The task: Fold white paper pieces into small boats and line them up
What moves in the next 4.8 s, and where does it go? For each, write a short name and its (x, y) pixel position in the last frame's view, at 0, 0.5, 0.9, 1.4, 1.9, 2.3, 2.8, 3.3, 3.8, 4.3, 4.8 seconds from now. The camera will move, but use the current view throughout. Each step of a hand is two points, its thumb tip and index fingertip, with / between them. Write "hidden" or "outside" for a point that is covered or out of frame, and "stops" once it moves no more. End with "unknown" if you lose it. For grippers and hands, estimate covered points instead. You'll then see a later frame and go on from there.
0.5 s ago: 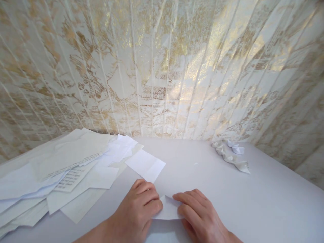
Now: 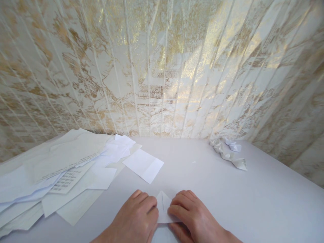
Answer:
small folded white paper: (163, 209) (162, 203) (162, 204) (161, 203) (165, 203) (165, 203) (163, 204) (163, 203) (165, 201) (170, 198) (173, 199)
left hand: (154, 217)/(155, 226) (151, 203)/(150, 215) (151, 204)/(150, 215) (150, 204)/(152, 213) (164, 214)/(165, 213) (164, 214)/(165, 217) (146, 211)/(148, 221) (146, 214)/(148, 225) (160, 209)/(165, 200) (172, 190)/(167, 183) (168, 194)/(163, 189)
right hand: (173, 219)/(170, 221) (173, 202)/(173, 212) (174, 203)/(174, 211) (175, 202)/(172, 208) (175, 204)/(174, 208) (180, 206)/(176, 200) (182, 207)/(177, 203) (182, 207)/(176, 203) (180, 210)/(176, 199) (175, 201)/(170, 199) (176, 204)/(165, 194)

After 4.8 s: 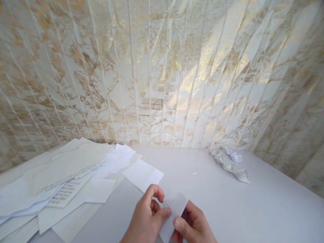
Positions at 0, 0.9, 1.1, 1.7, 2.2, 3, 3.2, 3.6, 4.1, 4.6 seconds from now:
small folded white paper: (173, 214) (173, 215) (172, 214) (171, 211) (171, 211) (172, 212) (174, 212) (169, 214) (170, 221) (170, 228)
left hand: (168, 208)/(163, 203) (181, 231)/(166, 219) (181, 231)/(166, 218) (180, 226)/(173, 200) (180, 229)/(179, 216) (175, 226)/(173, 201) (172, 230)/(172, 198) (166, 220)/(172, 193) (175, 224)/(170, 214) (173, 222)/(167, 220)
right hand: (176, 220)/(165, 208) (175, 223)/(168, 221) (174, 221)/(168, 221) (173, 219)/(171, 220) (173, 218)/(173, 223) (173, 212)/(171, 218) (171, 217)/(171, 210) (177, 218)/(174, 215) (178, 223)/(172, 219) (181, 223)/(171, 223)

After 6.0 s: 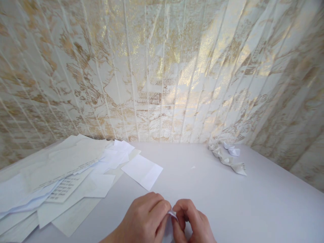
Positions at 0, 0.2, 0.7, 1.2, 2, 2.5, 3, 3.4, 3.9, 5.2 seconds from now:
small folded white paper: (171, 217) (168, 216) (171, 203) (174, 201) (168, 224) (172, 223) (170, 222) (170, 224) (170, 213) (166, 221)
left hand: (162, 210)/(167, 220) (159, 206)/(165, 217) (161, 200)/(158, 210) (169, 218)/(166, 222) (170, 208)/(167, 214) (171, 211)/(167, 214) (170, 212)/(167, 217) (170, 209)/(167, 216) (159, 215)/(167, 216) (165, 212)/(160, 217)
right hand: (177, 219)/(174, 215) (175, 218)/(173, 202) (181, 207)/(175, 196) (183, 203)/(182, 196) (180, 218)/(174, 223) (180, 213)/(176, 219) (181, 217)/(174, 220) (181, 222)/(178, 228) (182, 216)/(178, 218) (169, 239)/(170, 233)

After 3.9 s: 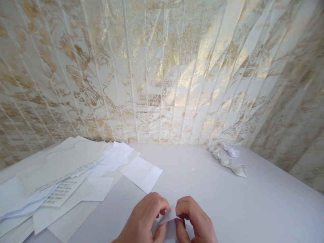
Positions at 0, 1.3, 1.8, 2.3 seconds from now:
small folded white paper: (170, 217) (165, 225) (173, 218) (173, 209)
left hand: (159, 219)/(167, 220) (165, 216)/(160, 222) (174, 209)/(173, 218) (166, 210)/(168, 217)
right hand: (182, 220)/(177, 222) outside/(169, 238) (178, 211)/(180, 219) (179, 201)/(181, 210)

